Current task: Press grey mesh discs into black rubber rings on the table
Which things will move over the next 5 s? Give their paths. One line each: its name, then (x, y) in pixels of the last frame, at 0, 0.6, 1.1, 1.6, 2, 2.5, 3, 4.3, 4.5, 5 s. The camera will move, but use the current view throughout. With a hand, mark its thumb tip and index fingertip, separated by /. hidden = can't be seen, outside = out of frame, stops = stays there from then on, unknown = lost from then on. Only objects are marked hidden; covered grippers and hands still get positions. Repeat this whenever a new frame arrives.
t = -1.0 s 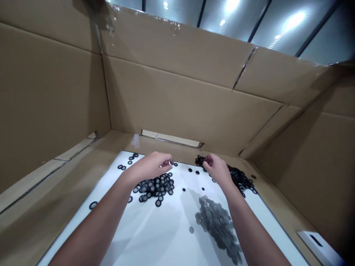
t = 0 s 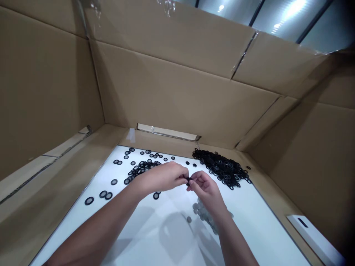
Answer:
black rubber ring: (188, 180) (196, 172) (193, 163) (182, 145) (182, 145) (181, 146) (176, 152) (169, 166) (168, 163) (174, 154)
grey mesh disc: hidden hidden hidden (187, 147) (183, 147) (181, 146) (176, 152) (169, 167) (168, 164) (174, 155)
left hand: (186, 180)/(184, 185) (193, 172)/(190, 177) (192, 166)/(187, 167) (181, 149)/(178, 144) (184, 151)/(182, 142) (182, 149)/(184, 140) (180, 152)/(183, 138) (173, 167)/(177, 142) (171, 163)/(176, 143) (178, 156)/(179, 130)
right hand: (190, 180)/(192, 182) outside/(182, 260) (204, 227)/(201, 229) (194, 145)/(189, 140) (187, 144)/(185, 144) (187, 145)/(187, 159) (182, 148)/(187, 164) (171, 158)/(185, 172) (171, 155)/(181, 169) (181, 148)/(183, 165)

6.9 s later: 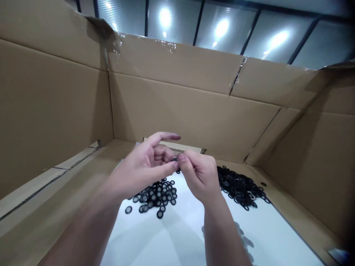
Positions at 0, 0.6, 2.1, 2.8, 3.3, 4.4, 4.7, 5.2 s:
black rubber ring: (176, 162) (167, 170) (180, 158) (178, 158) (183, 154) (175, 157) (176, 160) (173, 162)
grey mesh disc: (176, 162) (167, 170) (181, 158) (178, 159) (183, 154) (174, 158) (175, 160) (172, 163)
left hand: (180, 160)/(180, 138) (169, 168)/(174, 148) (180, 153)/(177, 167) (179, 149)/(174, 168) (180, 149)/(180, 152) (178, 156)/(176, 139) (179, 159)/(179, 142) (176, 162)/(177, 142)
right hand: (180, 157)/(190, 175) (171, 164)/(184, 180) (183, 149)/(182, 167) (184, 152)/(184, 172) (187, 146)/(187, 166) (179, 162)/(172, 154) (179, 164)/(176, 156) (175, 168)/(177, 166)

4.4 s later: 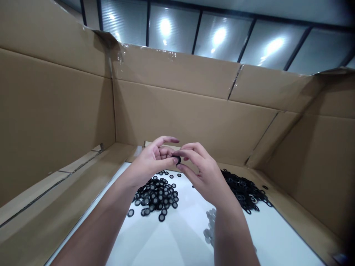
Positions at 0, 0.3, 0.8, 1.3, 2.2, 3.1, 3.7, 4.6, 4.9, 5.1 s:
black rubber ring: (176, 160) (178, 162) (174, 164) (178, 163) (179, 156) (183, 155) (180, 158) (172, 160) stops
grey mesh disc: (176, 160) (177, 163) (174, 165) (178, 163) (179, 156) (183, 155) (178, 157) (172, 161) stops
left hand: (180, 158)/(178, 142) (181, 161)/(180, 145) (178, 165)/(178, 145) (175, 159)/(181, 156) (176, 157)/(179, 151) (176, 157)/(178, 153) (174, 162)/(179, 157) (173, 162)/(175, 143) (175, 165)/(176, 143) (174, 165)/(176, 142)
right hand: (180, 165)/(174, 156) (180, 166)/(178, 159) (177, 170)/(179, 168) (183, 158)/(186, 172) (183, 157)/(180, 165) (190, 154)/(185, 152) (190, 156)/(184, 156) (180, 164)/(172, 152) (175, 169)/(176, 161) (174, 170)/(171, 157)

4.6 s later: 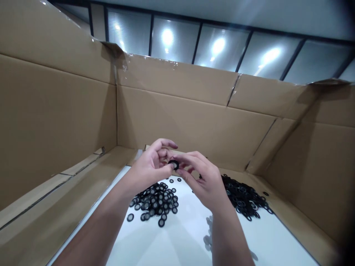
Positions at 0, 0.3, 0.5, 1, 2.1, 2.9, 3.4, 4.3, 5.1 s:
black rubber ring: (174, 165) (174, 168) (174, 167) (168, 159) hidden hidden hidden hidden hidden
grey mesh disc: (174, 166) (173, 169) (174, 168) (168, 160) hidden hidden hidden hidden hidden
black rubber ring: hidden hidden hidden hidden hidden (204, 176) (201, 176) (198, 177) (182, 155)
grey mesh disc: hidden hidden hidden hidden hidden hidden hidden (215, 219) (185, 156)
left hand: (174, 166)/(176, 148) (176, 169)/(177, 148) (176, 170)/(177, 147) (169, 162)/(171, 146) (171, 170)/(175, 169) (204, 188)/(202, 184) (198, 176)/(193, 188) (196, 179)/(198, 185) (182, 153)/(187, 150)
right hand: (181, 169)/(173, 157) (176, 174)/(177, 165) (175, 174)/(172, 161) (182, 168)/(188, 150) (222, 186)/(223, 184) (208, 175)/(209, 174) (212, 242)/(208, 237) (216, 216)/(216, 222) (188, 156)/(187, 157)

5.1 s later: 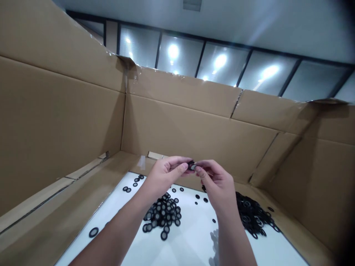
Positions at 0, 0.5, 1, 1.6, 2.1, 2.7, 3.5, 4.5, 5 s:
black rubber ring: (191, 166) (193, 171) (193, 171) (193, 170) (193, 169) (196, 170) (189, 171) (195, 171) (194, 176)
grey mesh disc: (194, 167) (193, 171) (193, 171) (193, 169) (193, 168) (196, 169) (190, 170) (195, 170) (194, 175)
left hand: (192, 164)/(195, 161) (196, 171)/(197, 166) (195, 174)/(195, 163) (190, 172)/(193, 164) (190, 173)/(194, 163) (195, 169)/(193, 164) (190, 170)/(192, 167) (196, 172)/(197, 166) (198, 176)/(195, 167)
right hand: (196, 167)/(195, 167) (197, 170)/(200, 176) (196, 175)/(197, 177) (199, 173)/(195, 172) (197, 173)/(197, 175) (204, 171)/(202, 174) (237, 247)/(233, 249) (197, 170)/(196, 173) (198, 172)/(202, 189)

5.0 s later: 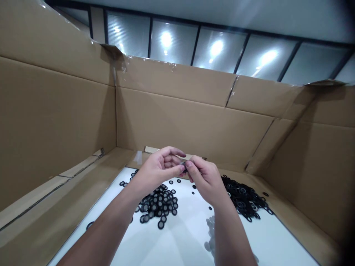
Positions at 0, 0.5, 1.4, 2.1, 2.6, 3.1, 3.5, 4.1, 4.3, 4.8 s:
black rubber ring: (185, 166) (177, 178) (181, 174) (164, 188) (170, 177) (177, 171) (177, 173) (164, 184) (176, 171) (179, 180)
grey mesh disc: (185, 165) (177, 178) (181, 174) (164, 188) (170, 177) (177, 171) (177, 173) (176, 172) (176, 171) (179, 180)
left hand: (187, 166)/(185, 157) (178, 179)/(183, 164) (184, 175)/(185, 156) (164, 187)/(172, 167) (172, 178)/(179, 161) (181, 174)/(182, 151) (179, 173)/(180, 151) (167, 184)/(176, 152) (179, 173)/(182, 151) (183, 181)/(187, 155)
right hand: (188, 162)/(193, 178) (178, 174)/(185, 186) (183, 169)/(195, 183) (167, 183)/(181, 196) (173, 172)/(178, 185) (181, 165)/(185, 181) (182, 169)/(183, 182) (166, 180)/(178, 189) (178, 168)/(184, 182) (180, 174)/(190, 190)

